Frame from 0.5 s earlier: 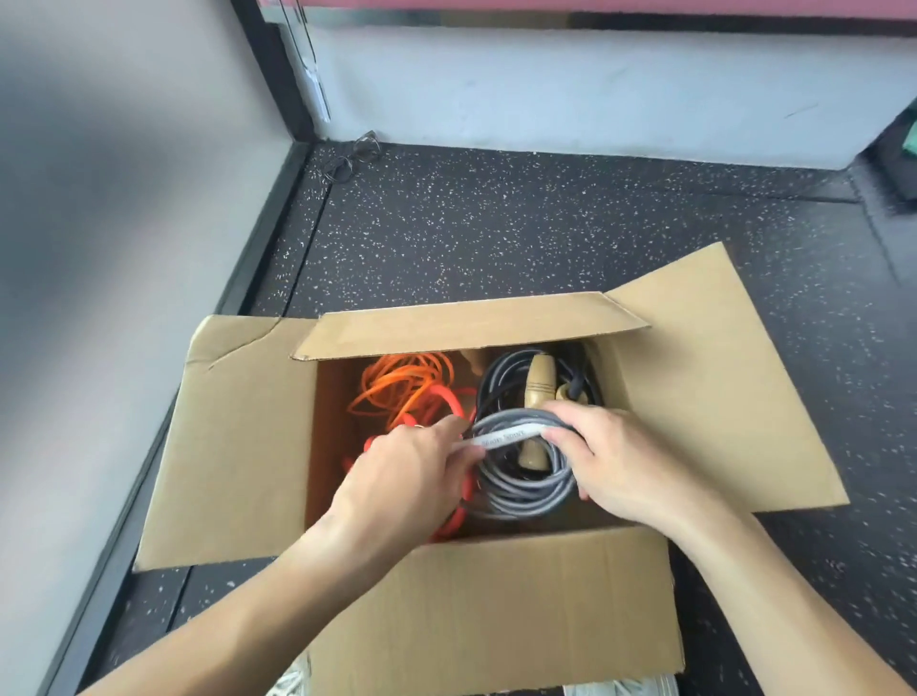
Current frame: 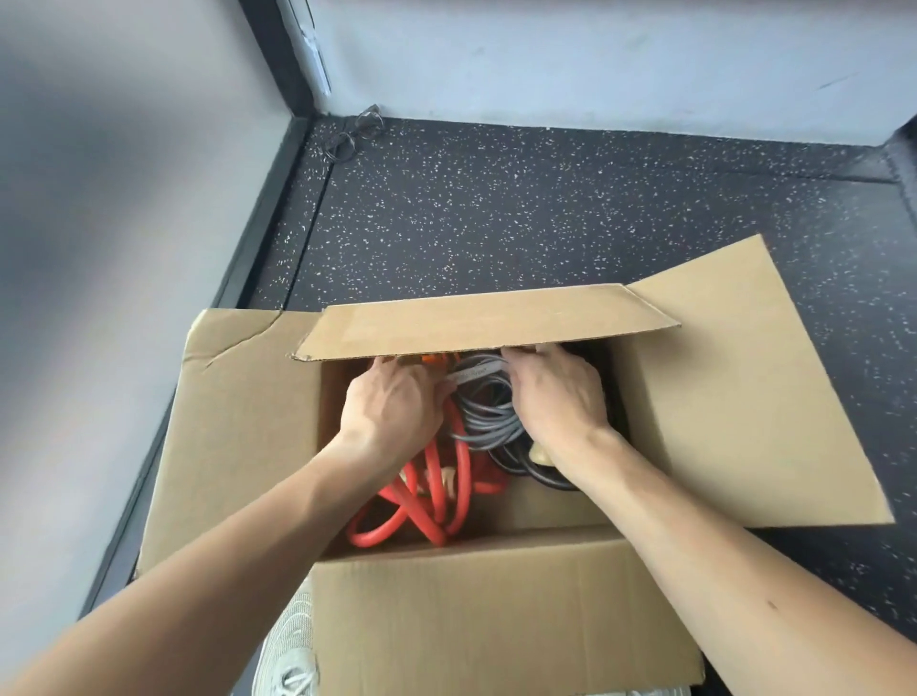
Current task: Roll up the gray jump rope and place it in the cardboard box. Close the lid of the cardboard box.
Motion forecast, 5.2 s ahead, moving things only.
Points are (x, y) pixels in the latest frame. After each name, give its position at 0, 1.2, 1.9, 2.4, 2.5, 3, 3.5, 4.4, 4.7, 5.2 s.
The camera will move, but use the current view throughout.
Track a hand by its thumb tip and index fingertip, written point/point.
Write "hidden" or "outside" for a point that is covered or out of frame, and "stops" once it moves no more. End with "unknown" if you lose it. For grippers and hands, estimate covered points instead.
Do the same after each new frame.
gray jump rope: (484, 399) (471, 425) stops
cardboard box: (480, 459) (483, 450) (487, 415) (483, 416) (483, 415) (483, 432) (478, 423) (484, 422) (487, 420) (479, 412)
left hand: (447, 377)/(435, 378) (250, 430)/(301, 435) (448, 457)/(424, 389) (366, 478)/(289, 379) (349, 479)/(279, 408) (378, 485)/(386, 457) (390, 360)/(368, 284) (378, 408)/(417, 363) (362, 445)/(379, 363) (403, 388)/(345, 300)
right hand: (520, 362)/(512, 356) (750, 434)/(707, 452) (617, 511)/(618, 476) (629, 505)/(822, 447) (628, 500)/(798, 444) (684, 545)/(660, 534) (643, 599)/(602, 556) (702, 612)/(603, 531) (696, 591)/(652, 510) (622, 477)/(649, 456)

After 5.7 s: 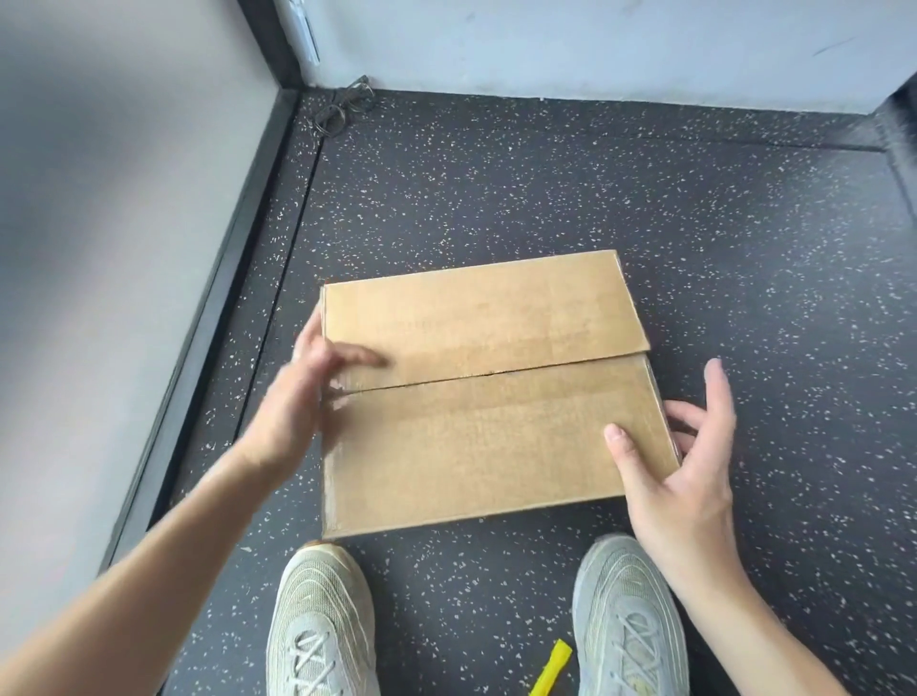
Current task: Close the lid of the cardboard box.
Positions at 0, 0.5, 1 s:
left hand: (345, 346)/(380, 361) (472, 409)/(463, 343) (396, 373)/(365, 321)
right hand: (611, 435)/(699, 366) (483, 396)/(483, 335) (586, 359)/(609, 307)

